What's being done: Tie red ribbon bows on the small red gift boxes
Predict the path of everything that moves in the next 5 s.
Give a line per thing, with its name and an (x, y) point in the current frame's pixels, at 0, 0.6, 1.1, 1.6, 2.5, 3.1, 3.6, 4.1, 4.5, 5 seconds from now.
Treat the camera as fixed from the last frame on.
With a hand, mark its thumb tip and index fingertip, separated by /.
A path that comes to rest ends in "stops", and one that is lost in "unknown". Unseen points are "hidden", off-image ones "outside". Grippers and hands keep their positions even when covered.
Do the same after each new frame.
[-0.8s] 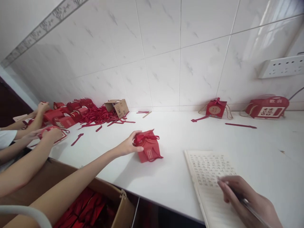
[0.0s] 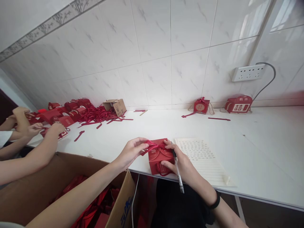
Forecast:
clear pen with black cap: (179, 172) (172, 184) (159, 178) (162, 180) (164, 183) (165, 193) (189, 161) (181, 145) (188, 155) (207, 167)
left hand: (149, 144)/(149, 142) (150, 152)/(150, 146) (144, 148)/(144, 151) (147, 149)/(146, 152) (154, 150)/(155, 147) (159, 151)/(158, 153) (160, 151)/(161, 150) stops
right hand: (163, 160)/(165, 149) (160, 158)/(157, 151) (155, 162)/(150, 163) (157, 162)/(154, 166) (160, 166)/(154, 170) (158, 174)/(152, 180) (172, 146)/(175, 148) (166, 137)/(171, 140) (169, 146)/(175, 150) (180, 155)/(192, 160)

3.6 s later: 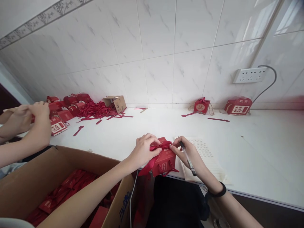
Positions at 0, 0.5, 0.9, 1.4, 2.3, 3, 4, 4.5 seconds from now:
clear pen with black cap: (188, 158) (181, 142) (188, 152) (206, 164) (184, 151) (188, 137) (192, 137) (191, 140)
red gift box with ribbon bow: (162, 158) (163, 158) (164, 158) (164, 158) (162, 158) (165, 146) stops
left hand: (161, 148)/(161, 147) (162, 147)/(162, 148) (161, 147)/(160, 149) (162, 147)/(161, 149) (151, 144)/(150, 143) (158, 130)/(157, 137) (156, 134)/(154, 139) (156, 137)/(157, 138)
right hand: (172, 144)/(175, 146) (167, 134)/(172, 137) (169, 143)/(176, 147) (180, 152)/(192, 157) (168, 140)/(172, 142) (170, 131)/(174, 132) (174, 131)/(178, 132) (174, 134)/(177, 132)

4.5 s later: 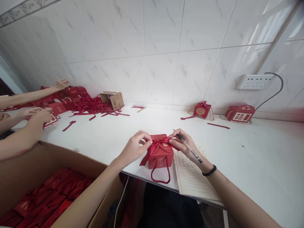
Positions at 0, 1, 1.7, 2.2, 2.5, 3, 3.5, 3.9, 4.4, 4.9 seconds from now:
clear pen with black cap: (189, 148) (188, 143) (153, 170) (159, 197) (192, 154) (202, 175) (192, 150) (185, 148) (185, 148) (186, 143)
left hand: (150, 141)/(151, 142) (148, 138)/(148, 140) (154, 139)/(156, 141) (160, 143)/(159, 145) stops
right hand: (170, 139)/(174, 137) (172, 134)/(176, 136) (151, 153)/(148, 156) (154, 175)/(150, 181) (180, 143)/(183, 148) (174, 158)/(183, 161) (175, 139)/(180, 139) (168, 141)/(173, 138) (168, 137)/(173, 136) (167, 140)/(171, 138)

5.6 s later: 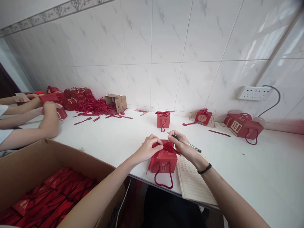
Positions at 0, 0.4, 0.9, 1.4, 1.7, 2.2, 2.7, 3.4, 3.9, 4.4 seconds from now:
clear pen with black cap: (185, 142) (186, 144) (187, 142) (191, 146) (165, 181) (156, 182) (184, 154) (192, 149) (182, 143) (188, 150)
left hand: (163, 145)/(163, 147) (163, 145)/(163, 148) (163, 145)/(163, 148) (152, 139)/(151, 140) (156, 138)/(157, 138) (162, 146)/(161, 148) (163, 146)/(162, 147) (156, 139)/(154, 140) (154, 137)/(152, 143) (152, 139)/(152, 146)
right hand: (168, 135)/(171, 138) (168, 135)/(171, 139) (172, 133)/(175, 136) (175, 139)/(178, 141) (156, 167)/(158, 166) (156, 164)/(152, 174) (172, 143)/(179, 146) (177, 137)/(183, 138) (167, 138)/(173, 139) (172, 143)/(179, 145)

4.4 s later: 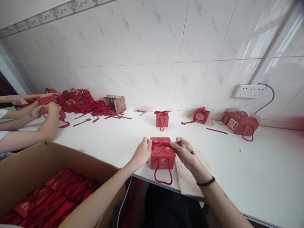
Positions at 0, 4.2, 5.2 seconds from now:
clear pen with black cap: (186, 148) (227, 168) (220, 165)
left hand: (151, 138)/(151, 144) (146, 130)/(149, 131) (182, 170)/(184, 157)
right hand: (170, 141)/(178, 143) (203, 154)/(209, 164) (202, 164)/(211, 170)

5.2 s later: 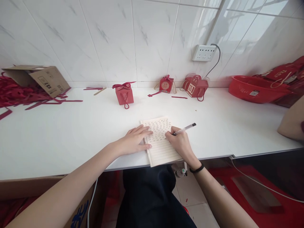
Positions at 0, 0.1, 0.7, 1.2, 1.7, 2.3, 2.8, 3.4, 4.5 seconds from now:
clear pen with black cap: (182, 130) (183, 129) (203, 140) (197, 140) (198, 140) (182, 141) (147, 119) (153, 119) (170, 120)
red gift box with ribbon bow: (124, 94) (124, 94) (124, 94) (124, 94) (129, 97) (118, 140) (122, 142) (126, 144) (127, 143)
left hand: (151, 146)/(153, 132) (151, 146)/(153, 132) (149, 143)/(151, 130) (121, 96)/(113, 82) (124, 100)/(123, 90) (94, 111)/(102, 103) (111, 139)/(115, 126) (123, 128)/(120, 131) (122, 130)/(122, 134)
right hand: (168, 133)/(175, 137) (168, 133)/(175, 137) (181, 127)/(185, 138) (175, 128)/(175, 139) (176, 129)/(177, 141) (161, 126)/(160, 134) (129, 118)/(133, 119) (134, 120)/(137, 119) (148, 132)/(155, 128)

